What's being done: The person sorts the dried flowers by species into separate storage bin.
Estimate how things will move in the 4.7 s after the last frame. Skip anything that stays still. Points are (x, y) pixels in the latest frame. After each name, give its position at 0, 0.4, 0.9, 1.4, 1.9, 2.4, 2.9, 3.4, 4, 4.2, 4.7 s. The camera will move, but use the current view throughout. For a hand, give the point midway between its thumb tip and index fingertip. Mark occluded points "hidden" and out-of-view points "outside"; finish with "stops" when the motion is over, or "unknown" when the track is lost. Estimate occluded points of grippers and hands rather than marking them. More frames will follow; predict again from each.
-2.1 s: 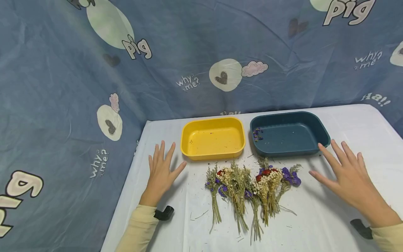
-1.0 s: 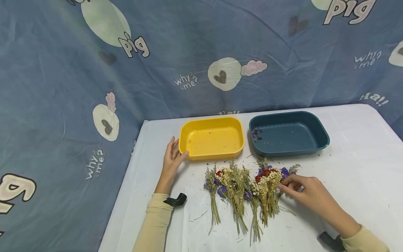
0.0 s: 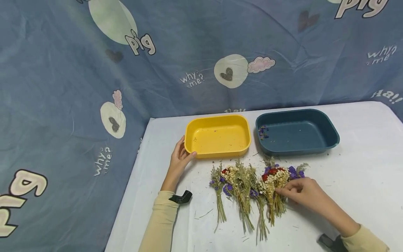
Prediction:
red and cream dried flower bunch: (278, 184) (278, 184) (282, 185) (280, 183) (281, 176) (268, 162) (253, 148) (237, 136) (223, 128) (219, 129) (215, 134)
right hand: (272, 192) (271, 192) (276, 193) (276, 190) (277, 185) (266, 170) (251, 155) (234, 142) (220, 133) (216, 133) (212, 139)

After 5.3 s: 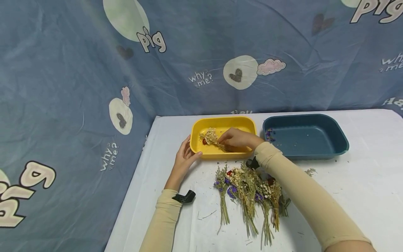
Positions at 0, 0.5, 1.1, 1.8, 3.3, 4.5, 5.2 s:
right hand: (214, 142) (214, 141) (217, 135) (229, 140) (273, 194) (273, 204) (270, 206)

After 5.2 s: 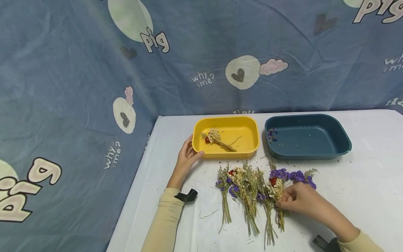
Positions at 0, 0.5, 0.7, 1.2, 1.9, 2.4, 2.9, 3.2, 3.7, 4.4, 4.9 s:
red and cream dried flower bunch: (278, 195) (281, 194) (279, 194) (277, 191) (279, 196) (277, 188) (275, 186) (273, 184) (271, 184) (272, 177) (264, 162)
right hand: (272, 205) (276, 202) (276, 203) (278, 199) (279, 203) (277, 194) (275, 188) (273, 184) (269, 187) (268, 178) (259, 164)

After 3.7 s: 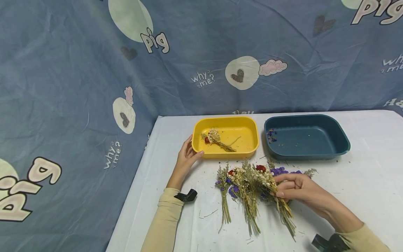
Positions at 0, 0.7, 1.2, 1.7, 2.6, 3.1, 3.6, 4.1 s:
red and cream dried flower bunch: (270, 184) (271, 176) (263, 162) (249, 146) (232, 133) (224, 138) stops
right hand: (268, 187) (267, 178) (259, 164) (247, 149) (228, 134) (223, 140) stops

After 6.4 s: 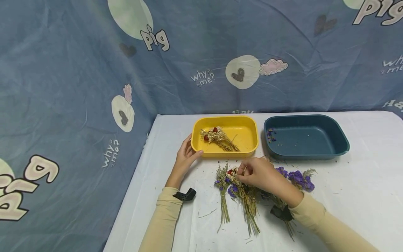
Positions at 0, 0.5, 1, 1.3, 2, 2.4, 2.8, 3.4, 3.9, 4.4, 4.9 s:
red and cream dried flower bunch: (239, 181) (239, 182) (239, 183) (239, 183) (240, 184) (241, 185) (239, 188) (240, 181) (239, 165) (240, 151) (239, 138)
right hand: (232, 177) (236, 190) (235, 193) (236, 192) (234, 192) (236, 195) (237, 196) (236, 189) (237, 174) (236, 159) (235, 146)

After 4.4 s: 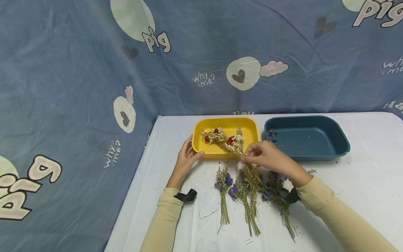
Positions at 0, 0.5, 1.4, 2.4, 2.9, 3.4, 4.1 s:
red and cream dried flower bunch: (241, 151) (239, 139) (235, 130) (228, 135) (225, 138) stops
right hand: (237, 160) (236, 147) (233, 136) (224, 141) (223, 143) (223, 140) (225, 136)

